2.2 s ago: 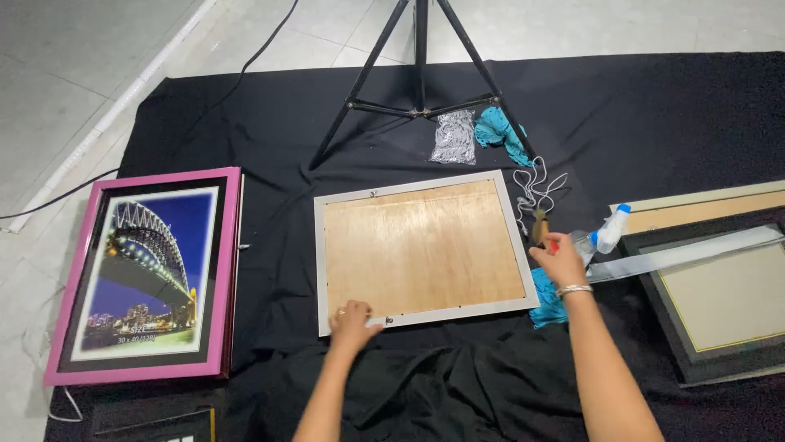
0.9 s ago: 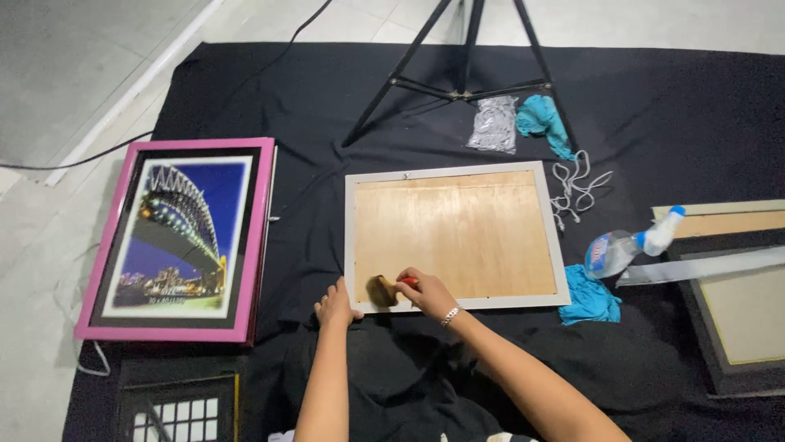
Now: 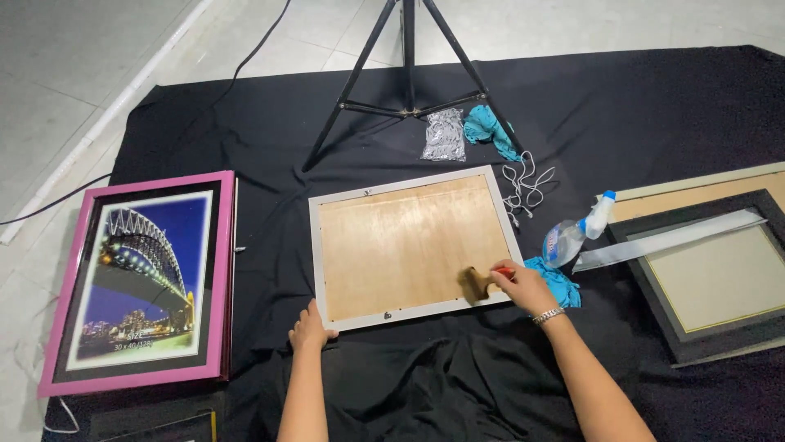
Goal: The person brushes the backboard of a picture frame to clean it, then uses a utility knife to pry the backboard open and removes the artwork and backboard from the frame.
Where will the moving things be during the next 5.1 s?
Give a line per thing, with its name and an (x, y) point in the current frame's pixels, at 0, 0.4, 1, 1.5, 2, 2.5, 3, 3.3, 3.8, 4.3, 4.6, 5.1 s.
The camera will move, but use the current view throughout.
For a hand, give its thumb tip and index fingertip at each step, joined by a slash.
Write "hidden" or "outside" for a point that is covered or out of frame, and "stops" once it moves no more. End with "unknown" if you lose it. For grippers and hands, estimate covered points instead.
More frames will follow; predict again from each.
wooden paintbrush with red-tipped handle: (482, 281) (510, 274) (346, 308) (346, 306) (418, 300) (502, 277) (510, 270) (515, 252) (508, 228) (505, 201) (493, 189) (490, 182)
right hand: (495, 274)/(494, 272) (520, 266)/(523, 266) (356, 299)/(356, 293) (355, 307)/(351, 296) (420, 292)/(422, 285) (499, 273)/(502, 271) (523, 265)/(523, 262) (517, 252)/(518, 248) (513, 234)/(515, 227) (502, 207)/(508, 201) (493, 197)/(497, 190) (495, 192)/(495, 184)

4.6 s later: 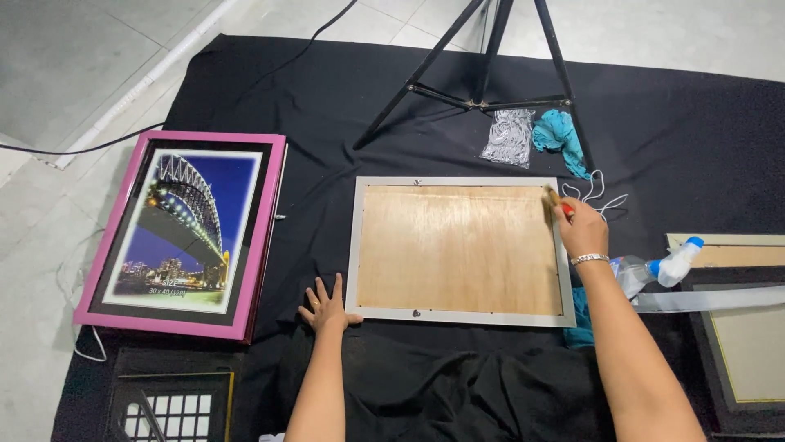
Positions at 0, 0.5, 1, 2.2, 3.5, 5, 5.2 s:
wooden paintbrush with red-tipped handle: (557, 201) (554, 193) (497, 196) (421, 179) (371, 190) (370, 264) (358, 287)
left hand: (360, 317)/(337, 274) (359, 316)/(336, 273) (360, 317)/(337, 273) (357, 321)/(332, 276) (353, 318)/(327, 273) (351, 316)/(329, 270) (344, 314)/(330, 268)
right hand: (555, 210)/(561, 203) (557, 205)/(559, 195) (518, 204)/(510, 191) (423, 200)/(428, 195) (377, 197)/(381, 193) (378, 270)/(380, 268) (369, 284)/(371, 284)

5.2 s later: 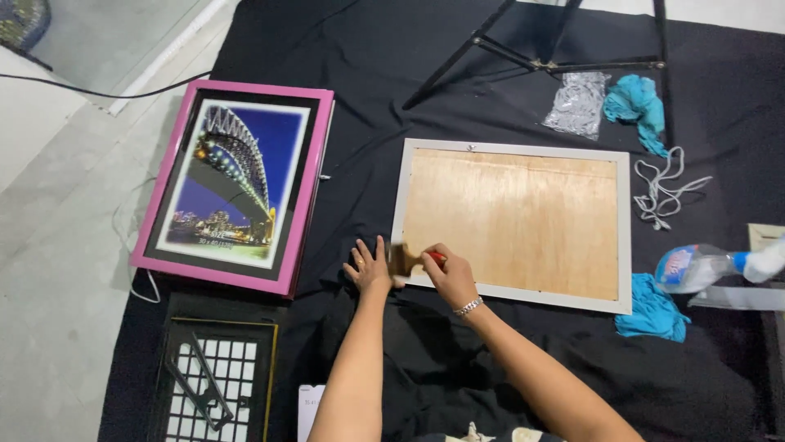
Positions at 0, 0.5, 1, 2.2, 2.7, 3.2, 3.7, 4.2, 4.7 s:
wooden paintbrush with red-tipped handle: (410, 259) (540, 276) (623, 252) (648, 208) (540, 187) (402, 162) (578, 163) (580, 149) (407, 149)
right hand: (422, 256)/(423, 257) (563, 270)/(563, 270) (620, 253)/(625, 258) (657, 202)/(662, 208) (536, 188)/(546, 186) (407, 156)/(411, 155) (597, 146)/(603, 147) (578, 142)/(589, 145) (411, 146)/(411, 138)

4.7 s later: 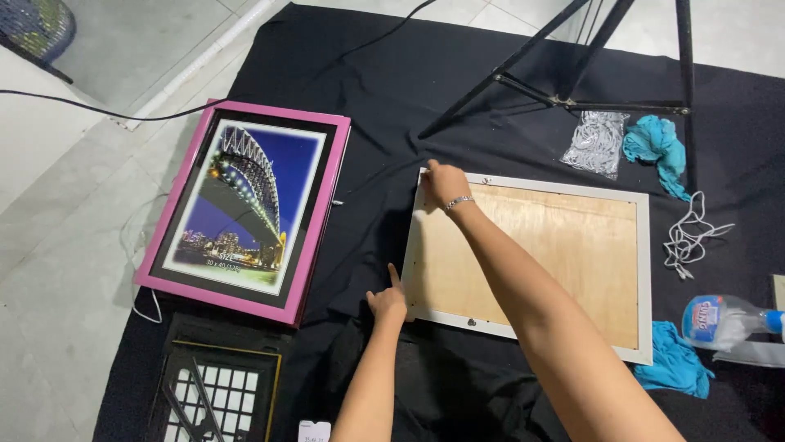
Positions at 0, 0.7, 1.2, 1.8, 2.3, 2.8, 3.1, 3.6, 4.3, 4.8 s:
wooden paintbrush with red-tipped handle: (427, 178) (601, 195) (604, 207) (430, 210) (645, 266) (548, 262) (412, 269) (542, 286) (492, 309) (424, 309)
right hand: (431, 175)/(431, 166) (624, 185)/(630, 188) (605, 203)/(610, 203) (434, 202)/(439, 201) (674, 257)/(680, 261) (549, 263)/(547, 259) (413, 261)/(418, 259) (566, 280)/(565, 280) (492, 307)/(496, 293) (438, 303)/(440, 300)

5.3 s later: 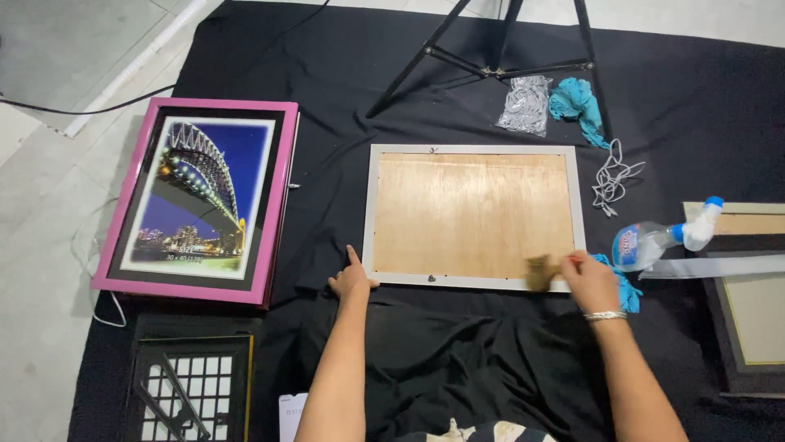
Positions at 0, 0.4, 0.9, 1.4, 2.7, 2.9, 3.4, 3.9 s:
wooden paintbrush with red-tipped handle: (549, 270) (597, 271) (597, 267) (598, 220) (601, 232) stops
left hand: (378, 283)/(345, 246) (375, 286)/(346, 247) (377, 286)/(347, 248) (374, 284)/(346, 253) (362, 276)/(340, 265) (359, 274)/(341, 258) (354, 268)/(358, 263) (352, 274)/(358, 262)
right hand: (564, 260)/(568, 264) (600, 266)/(609, 272) (609, 265)/(614, 266) (590, 245)/(588, 233) (562, 279)/(560, 268) (564, 264)/(561, 260) (499, 291)/(499, 275) (497, 290)/(499, 279)

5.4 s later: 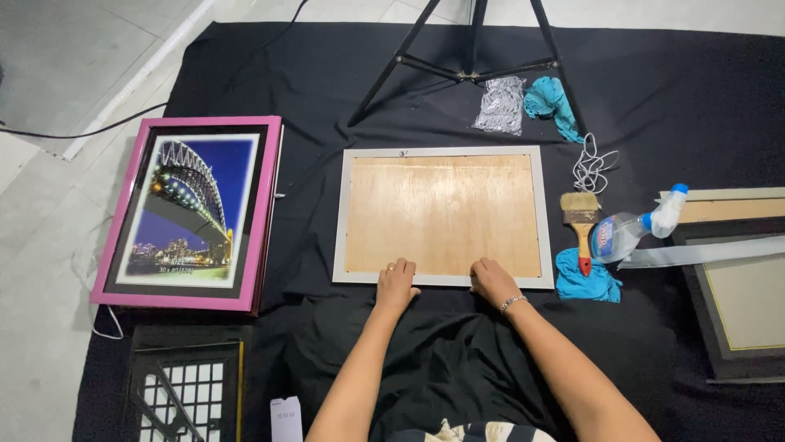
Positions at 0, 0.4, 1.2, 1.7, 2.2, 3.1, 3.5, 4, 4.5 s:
left hand: (417, 295)/(411, 270) (415, 290)/(412, 273) (415, 286)/(413, 270) (415, 286)/(411, 272) (414, 286)/(410, 270) (424, 290)/(402, 241) stops
right hand: (474, 289)/(473, 272) (473, 288)/(473, 274) (555, 266)/(556, 270) (538, 268)/(566, 274) (541, 267)/(568, 271) (536, 240)/(548, 241) (536, 239)/(547, 239) (540, 237)/(554, 234) (530, 190)/(547, 193)

